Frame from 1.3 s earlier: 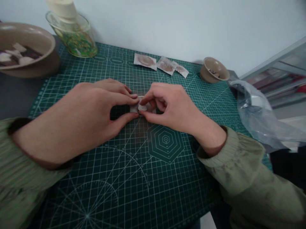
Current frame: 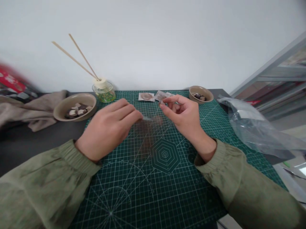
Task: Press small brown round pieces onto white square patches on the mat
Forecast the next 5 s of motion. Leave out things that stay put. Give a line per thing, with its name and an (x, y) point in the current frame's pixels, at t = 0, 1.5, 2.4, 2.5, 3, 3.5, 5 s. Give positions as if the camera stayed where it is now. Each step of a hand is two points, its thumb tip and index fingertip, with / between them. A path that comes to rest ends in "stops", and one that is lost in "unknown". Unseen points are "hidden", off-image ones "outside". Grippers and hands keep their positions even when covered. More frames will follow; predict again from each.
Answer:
small brown round piece: (163, 104) (146, 126) stops
white square patch with brown smudge: (146, 118) (146, 127) (145, 130) stops
left hand: (141, 118)/(139, 125) (142, 132)/(145, 127) (144, 132)/(142, 129) (145, 132)/(143, 127) (146, 132)/(141, 126) (146, 133)/(142, 125) (142, 133)/(143, 128)
right hand: (157, 105)/(161, 104) (147, 130)/(145, 127) (145, 129)/(148, 127) stops

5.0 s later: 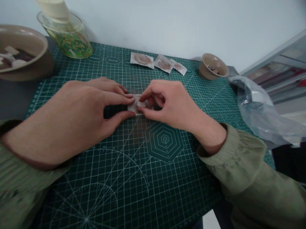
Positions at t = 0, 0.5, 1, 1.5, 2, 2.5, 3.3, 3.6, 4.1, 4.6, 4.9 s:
small brown round piece: (142, 104) (142, 101) (151, 99) (146, 92) (143, 91) (144, 92) (154, 75) (154, 83) (145, 102) (143, 102) (142, 100)
left hand: (136, 110)/(137, 105) (135, 110)/(137, 106) (133, 111)/(138, 106) (144, 99)/(146, 89) (140, 97)/(138, 90) (139, 97)/(139, 91) (129, 92)/(133, 85) (129, 97)/(133, 96) (135, 107)/(138, 105) (133, 110)/(134, 103) (135, 113)/(134, 100)
right hand: (142, 107)/(144, 105) (143, 107)/(146, 105) (143, 106)/(146, 104) (141, 121)/(148, 90) (141, 119)/(148, 83) (142, 119)/(150, 83) (144, 88)/(154, 76) (145, 90)/(145, 82) (143, 105)/(144, 102) (139, 108)/(142, 104) (140, 106)/(142, 102)

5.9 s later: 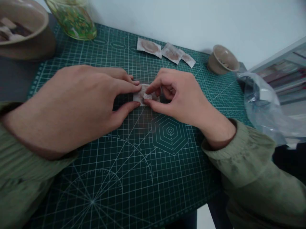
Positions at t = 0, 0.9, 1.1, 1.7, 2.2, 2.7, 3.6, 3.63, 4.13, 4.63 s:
small brown round piece: (148, 96) (144, 96) (156, 88) (155, 75) (156, 71) (158, 70) (157, 74) (156, 74) (156, 91) (150, 93)
white square patch with brown smudge: (145, 95) (143, 94) (151, 94) (154, 90) (154, 90) (154, 90) (154, 90) (154, 90) (150, 97) (146, 94)
left hand: (144, 99)/(141, 87) (142, 99)/(139, 85) (141, 103)/(141, 90) (155, 80)/(158, 71) (148, 78)/(155, 69) (152, 78)/(156, 69) (148, 78)/(157, 68) (149, 78)/(157, 68) (138, 95)/(147, 88) (141, 98)/(144, 90)
right hand: (147, 98)/(148, 94) (148, 97)/(148, 93) (149, 95)/(151, 92) (150, 101)/(158, 73) (151, 104)/(160, 65) (151, 102)/(160, 66) (150, 101)/(158, 70) (149, 101)/(157, 70) (153, 95)/(149, 87) (147, 97)/(147, 92)

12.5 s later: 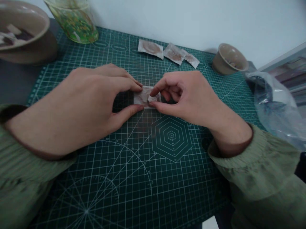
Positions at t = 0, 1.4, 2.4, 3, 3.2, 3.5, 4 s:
small brown round piece: (153, 99) (151, 97) (151, 93) (147, 94) (159, 94) (159, 94) (156, 96)

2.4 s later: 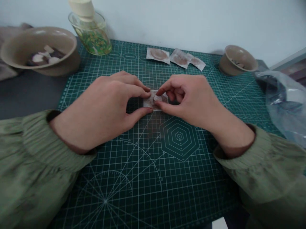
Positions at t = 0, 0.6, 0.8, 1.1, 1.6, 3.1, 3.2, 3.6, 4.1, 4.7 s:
small brown round piece: (158, 98) (154, 99) (165, 98) (165, 99) (162, 100) (164, 96) (153, 101) (164, 87) (161, 87) (164, 88)
left hand: (152, 106)/(150, 98) (152, 106)/(150, 98) (153, 106)/(150, 100) (152, 107)/(150, 99) (151, 107)/(150, 99) (151, 108)/(151, 102) (151, 109)/(151, 103) (152, 105)/(156, 89) (158, 91)/(157, 89) (162, 92)/(162, 87)
right hand: (157, 104)/(158, 101) (157, 104)/(156, 102) (159, 104)/(158, 101) (158, 104)/(158, 101) (159, 103)/(158, 101) (158, 103)/(159, 100) (158, 105)/(158, 102) (154, 97)/(163, 88) (152, 114)/(160, 82) (156, 106)/(166, 82)

